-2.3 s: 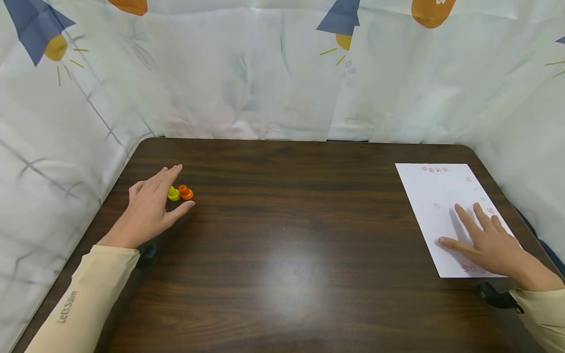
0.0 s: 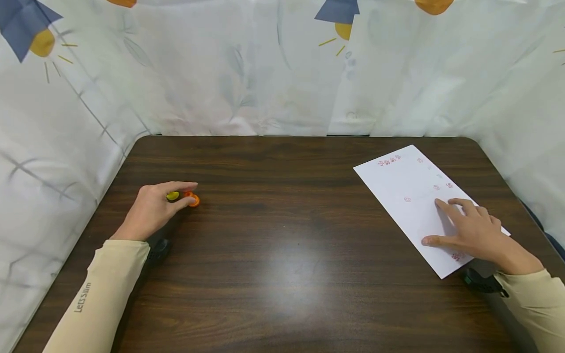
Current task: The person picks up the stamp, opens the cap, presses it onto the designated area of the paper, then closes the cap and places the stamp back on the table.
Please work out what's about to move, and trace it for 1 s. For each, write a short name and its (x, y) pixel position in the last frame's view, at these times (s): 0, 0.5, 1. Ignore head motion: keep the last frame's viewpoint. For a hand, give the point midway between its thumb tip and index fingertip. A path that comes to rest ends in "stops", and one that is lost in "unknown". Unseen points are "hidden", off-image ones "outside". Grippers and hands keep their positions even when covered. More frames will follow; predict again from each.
orange stamp cap: (195, 202) (201, 204) (205, 207)
white paper sheet with stamp marks: (426, 206) (421, 205) (411, 204)
left hand: (182, 195) (189, 200) (195, 204)

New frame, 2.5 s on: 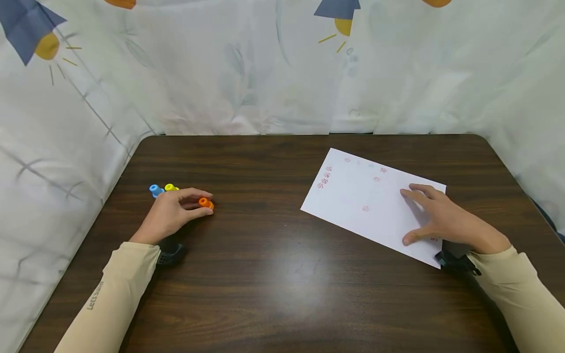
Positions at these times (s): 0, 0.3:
white paper sheet with stamp marks: (377, 204) (366, 204)

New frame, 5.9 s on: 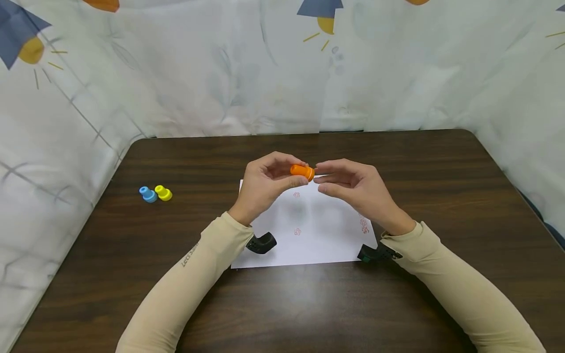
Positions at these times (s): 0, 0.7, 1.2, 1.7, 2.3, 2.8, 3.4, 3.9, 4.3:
orange stamp cap: (311, 174) (317, 179) (318, 177) (319, 178) (320, 178) (321, 178) (323, 177) (330, 169) (361, 149)
right hand: (311, 180) (310, 182) (310, 181) (311, 181) (312, 180) (313, 181) (313, 179) (323, 170) (356, 149)

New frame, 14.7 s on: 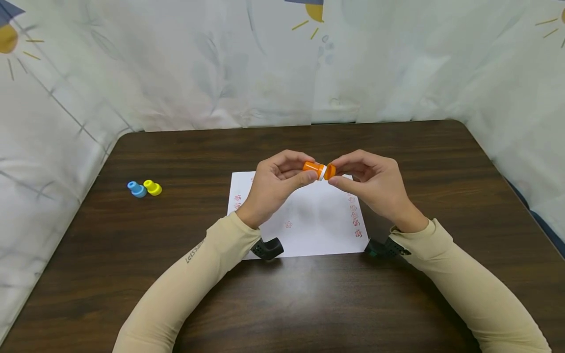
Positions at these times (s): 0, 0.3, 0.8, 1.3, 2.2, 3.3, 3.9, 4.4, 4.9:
orange stamp: (313, 169) (313, 169) (315, 171) (316, 171) (316, 173) (315, 173) (312, 175) (296, 177) (265, 180)
orange stamp cap: (329, 172) (329, 173) (328, 175) (328, 174) (326, 174) (323, 177) (318, 180) (303, 181) (270, 185)
left hand: (306, 169) (306, 169) (308, 171) (309, 171) (310, 173) (308, 172) (305, 176) (291, 178) (258, 183)
right hand: (326, 175) (324, 177) (323, 179) (322, 179) (321, 179) (316, 182) (312, 186) (312, 184) (323, 185)

